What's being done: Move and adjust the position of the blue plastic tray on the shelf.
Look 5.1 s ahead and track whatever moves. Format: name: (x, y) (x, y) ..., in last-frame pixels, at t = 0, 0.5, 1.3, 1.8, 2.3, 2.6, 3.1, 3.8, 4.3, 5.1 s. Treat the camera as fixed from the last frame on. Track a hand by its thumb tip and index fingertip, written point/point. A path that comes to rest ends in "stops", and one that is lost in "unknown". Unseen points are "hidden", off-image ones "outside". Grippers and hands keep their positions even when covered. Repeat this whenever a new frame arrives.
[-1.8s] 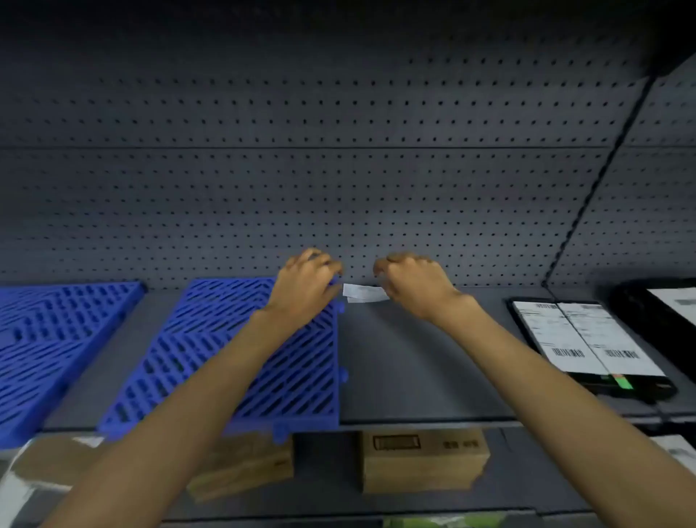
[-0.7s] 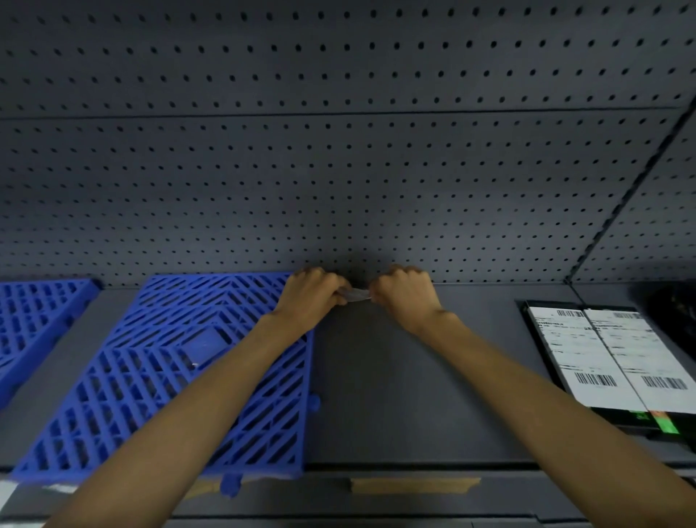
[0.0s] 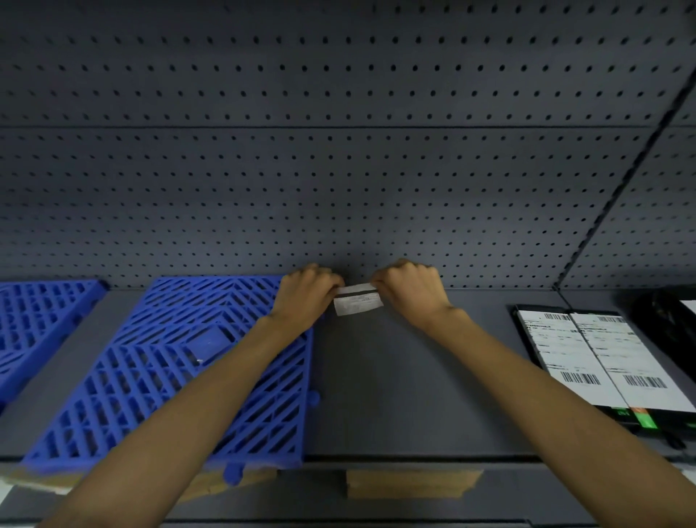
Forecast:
white paper label: (357, 288) (237, 284) outside outside outside stops
white paper label: (358, 304) (358, 304) (358, 304) (358, 304) (358, 304) (358, 304) (358, 303) (358, 303) (354, 297) (208, 373)
left hand: (336, 284)/(339, 284) (207, 284)/(210, 283) outside outside outside outside (209, 306)/(229, 298) (347, 302)/(344, 294) (336, 294)/(339, 294) (152, 385)/(167, 377)
right hand: (384, 280)/(382, 286) (265, 276)/(266, 282) outside outside outside (28, 391)/(46, 398) (319, 330)/(314, 329) (377, 300)/(370, 293) (376, 294)/(367, 290) (248, 404)/(218, 396)

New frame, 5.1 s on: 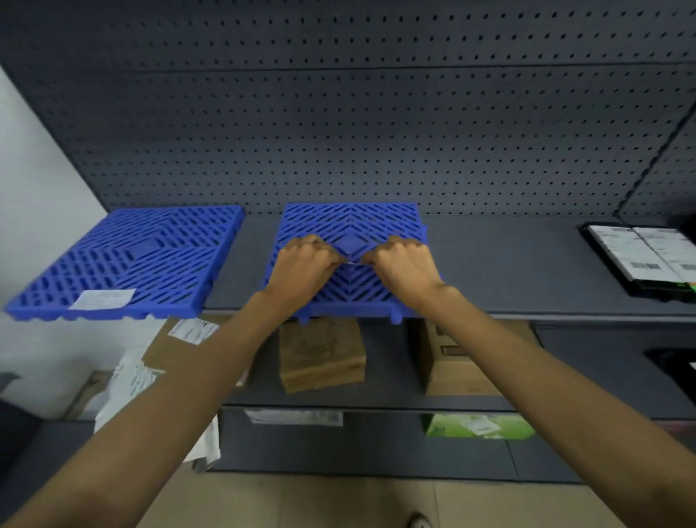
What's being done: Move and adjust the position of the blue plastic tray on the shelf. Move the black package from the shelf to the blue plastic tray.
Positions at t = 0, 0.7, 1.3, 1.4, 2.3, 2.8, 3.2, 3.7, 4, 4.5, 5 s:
white paper label: (355, 262) (341, 295) stops
black package with white label: outside outside outside outside outside outside outside outside outside outside (345, 408)
black package with white label: hidden hidden outside outside outside outside outside outside outside outside (422, 258)
left hand: (333, 258)/(338, 256) (322, 317)/(328, 291) (411, 298)/(414, 280) (452, 298)/(454, 278) outside outside outside outside outside outside (468, 466)/(371, 465)
right hand: (399, 275)/(376, 270) (374, 313)/(361, 302) (477, 312)/(471, 301) (524, 316)/(518, 305) outside outside outside outside outside outside (521, 348)/(510, 232)

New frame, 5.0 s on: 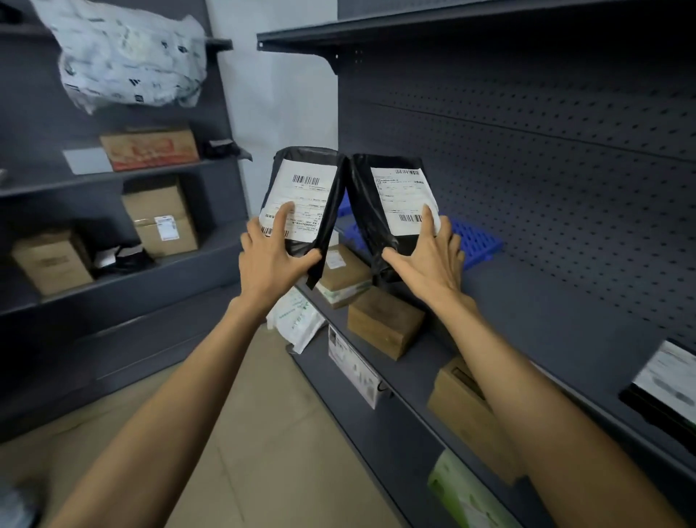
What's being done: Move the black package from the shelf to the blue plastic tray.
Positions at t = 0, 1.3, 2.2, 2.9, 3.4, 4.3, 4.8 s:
black package with white label: (303, 208) (309, 153) (307, 171) stops
black package with white label: (396, 209) (349, 165) (358, 183) stops
left hand: (318, 248)/(289, 204) (310, 164)/(303, 149) (326, 172)/(333, 156) (442, 266)/(462, 250) outside unknown
right hand: (384, 248)/(430, 205) (333, 177)/(362, 161) (341, 179)/(361, 165) (467, 317)/(494, 310) outside unknown

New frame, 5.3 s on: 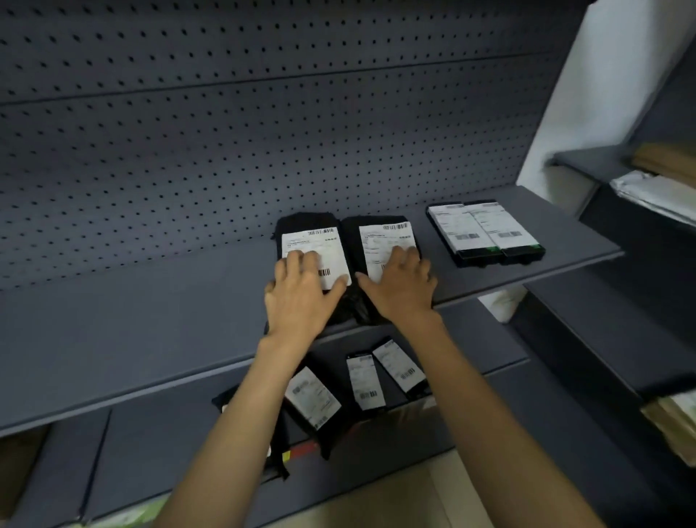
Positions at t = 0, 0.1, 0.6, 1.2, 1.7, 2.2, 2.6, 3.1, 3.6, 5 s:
black package with white label: (312, 263) (311, 262) (315, 267) (234, 269) outside hidden hidden hidden hidden hidden
black package with white label: (383, 259) (386, 258) (396, 263) (347, 247) (10, 377) hidden hidden hidden hidden outside
left hand: (345, 275)/(316, 258) (354, 274)/(317, 259) (364, 287)/(305, 265) (300, 315)/(220, 288) outside unknown
right hand: (357, 270)/(400, 246) (357, 274)/(399, 246) (375, 301)/(407, 248) (330, 310)/(361, 235) (11, 488)/(39, 344) unknown

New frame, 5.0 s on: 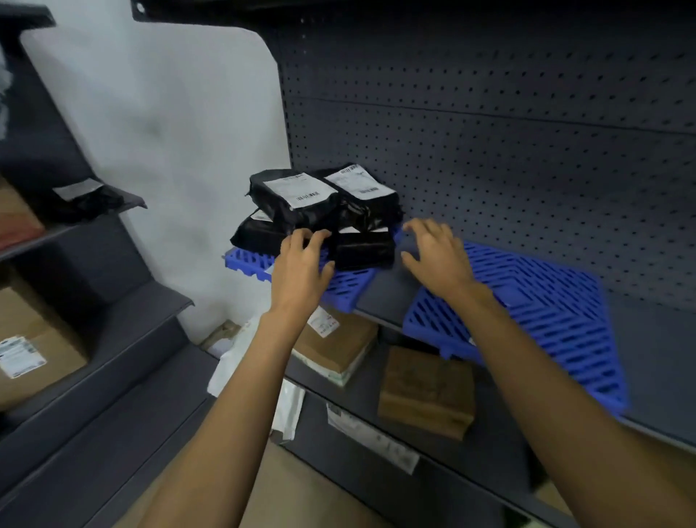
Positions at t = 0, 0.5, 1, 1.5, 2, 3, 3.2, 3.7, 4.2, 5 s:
left hand: (329, 263)/(323, 233) (519, 361)/(519, 327) outside unknown
right hand: (405, 249)/(407, 226) (645, 407)/(664, 380) outside unknown

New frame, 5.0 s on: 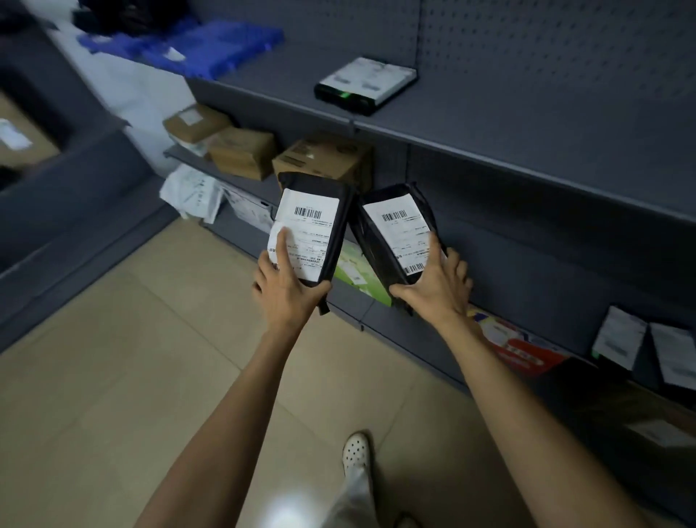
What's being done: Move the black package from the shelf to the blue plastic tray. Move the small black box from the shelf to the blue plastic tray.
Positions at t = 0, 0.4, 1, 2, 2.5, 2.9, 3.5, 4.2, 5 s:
black package with white label: (309, 232) (164, 137) outside outside outside outside outside hidden hidden
black package with white label: (396, 235) (288, 133) outside outside outside outside outside outside hidden
left hand: (330, 282)/(279, 232) (206, 198)/(117, 146) (29, 53)/outside outside outside outside outside (122, 15)/(127, 0) (367, 87)/(388, 68)
right hand: (389, 287)/(435, 231) (285, 194)/(321, 117) (104, 47)/outside outside outside outside outside (127, 39)/(138, 27) (337, 145)/(371, 136)

